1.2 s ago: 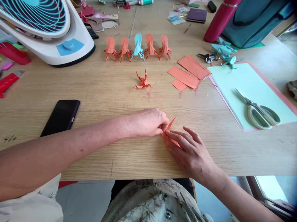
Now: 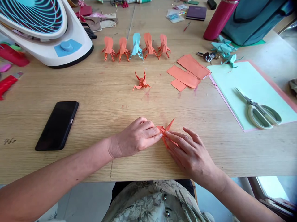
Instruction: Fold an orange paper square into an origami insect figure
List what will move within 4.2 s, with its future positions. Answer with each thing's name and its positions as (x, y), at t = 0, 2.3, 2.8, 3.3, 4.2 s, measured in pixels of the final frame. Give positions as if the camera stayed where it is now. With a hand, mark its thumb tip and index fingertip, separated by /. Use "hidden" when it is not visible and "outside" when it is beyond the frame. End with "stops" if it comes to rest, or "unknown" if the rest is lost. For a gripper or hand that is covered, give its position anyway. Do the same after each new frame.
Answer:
right hand: (172, 148)/(164, 141) (166, 149)/(158, 137) (167, 149)/(159, 138) (165, 150)/(160, 141) (164, 150)/(161, 142)

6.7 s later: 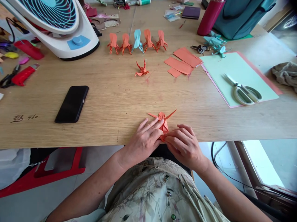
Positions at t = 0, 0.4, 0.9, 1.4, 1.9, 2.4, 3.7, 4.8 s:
left hand: (162, 138)/(165, 131) (163, 139)/(167, 128) (160, 141)/(166, 130) (159, 137)/(163, 135) (158, 135)/(163, 136) (159, 135)/(162, 137) (161, 133)/(163, 136) (156, 151)/(165, 134)
right hand: (168, 141)/(165, 142) (167, 141)/(164, 137) (168, 141)/(163, 140) (168, 139)/(166, 141) (168, 139)/(165, 141) (167, 136)/(166, 138) (168, 136)/(164, 135) (172, 145)/(165, 137)

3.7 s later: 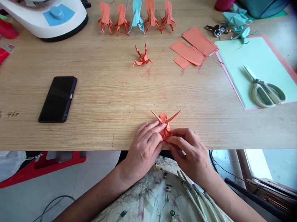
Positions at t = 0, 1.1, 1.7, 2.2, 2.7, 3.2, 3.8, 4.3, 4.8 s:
partly folded orange origami insect: (165, 126) (165, 127) (165, 126) (164, 124) (164, 125) (165, 133) (166, 150) (162, 151) (163, 154)
left hand: (163, 140)/(165, 144) (156, 157)/(167, 140) (146, 165)/(169, 139) (150, 166)/(168, 138) (153, 170)/(167, 138) (158, 176)/(171, 149) (152, 168)/(151, 152) (165, 156)/(160, 144) (170, 171)/(173, 162)
right hand: (171, 143)/(166, 142) (175, 152)/(168, 145) (176, 152)/(168, 145) (169, 149)/(167, 134) (168, 152)/(167, 137) (174, 157)/(170, 146) (176, 160)/(167, 162) (187, 170)/(183, 170) (165, 167)/(170, 172)

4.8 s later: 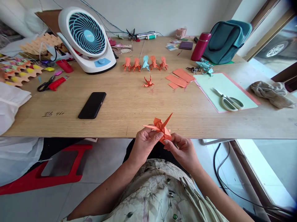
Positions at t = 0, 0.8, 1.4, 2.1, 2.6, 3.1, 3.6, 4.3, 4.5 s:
partly folded orange origami insect: (162, 130) (159, 134) (162, 139) (162, 136) (162, 137) (162, 136) (158, 137) stops
left hand: (166, 133)/(168, 132) (166, 138)/(164, 143) (167, 147)/(162, 120) (163, 139)/(163, 147) (165, 139)/(159, 150) (166, 142)/(166, 141) (161, 134)/(164, 140) (161, 136)/(161, 136) (162, 138)/(160, 139)
right hand: (163, 141)/(168, 149) (168, 140)/(168, 138) (161, 145)/(162, 145) (163, 138)/(165, 141) (161, 139)/(162, 137) (160, 136)/(162, 139) (162, 136)/(160, 132) (160, 136)/(164, 133) (160, 136)/(164, 136)

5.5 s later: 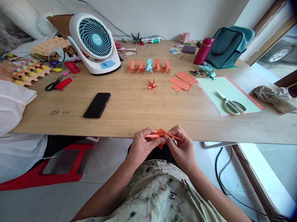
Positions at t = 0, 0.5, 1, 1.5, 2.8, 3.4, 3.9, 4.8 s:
partly folded orange origami insect: (161, 135) (161, 134) (162, 139) (162, 139) (160, 136) (153, 137) (155, 140) (156, 138)
left hand: (167, 138)/(161, 141) (165, 138)/(162, 142) (164, 141)/(166, 145) (168, 141)/(164, 149) (164, 140)/(163, 144) (159, 137)/(152, 145) (163, 137)/(160, 142) (162, 135)/(158, 141)
right hand: (165, 135)/(166, 140) (165, 138)/(166, 137) (162, 140)/(162, 143) (162, 140)/(163, 144) (166, 138)/(167, 142) (174, 134)/(182, 141) (165, 137)/(162, 136) (166, 135)/(164, 135)

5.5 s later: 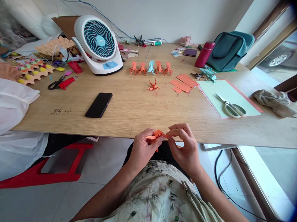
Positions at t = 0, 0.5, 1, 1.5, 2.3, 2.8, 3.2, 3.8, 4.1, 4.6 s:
partly folded orange origami insect: (157, 136) (157, 137) (156, 137) (155, 140) (156, 144) (155, 144) (155, 143) (154, 144) (154, 145) (155, 147)
left hand: (165, 136)/(164, 140) (167, 138)/(166, 138) (164, 138)/(165, 139) (162, 140)/(165, 139) (163, 141)/(165, 141) (162, 142)/(165, 141) (163, 142)/(165, 143) (163, 143)/(164, 143) stops
right hand: (171, 137)/(167, 137) (172, 139)/(168, 139) (168, 138)/(171, 140) (170, 141)/(168, 144) (163, 141)/(167, 144) (163, 141)/(167, 144) (164, 142)/(167, 145) (162, 143)/(166, 146) (163, 143)/(165, 146) (165, 144)/(165, 146)

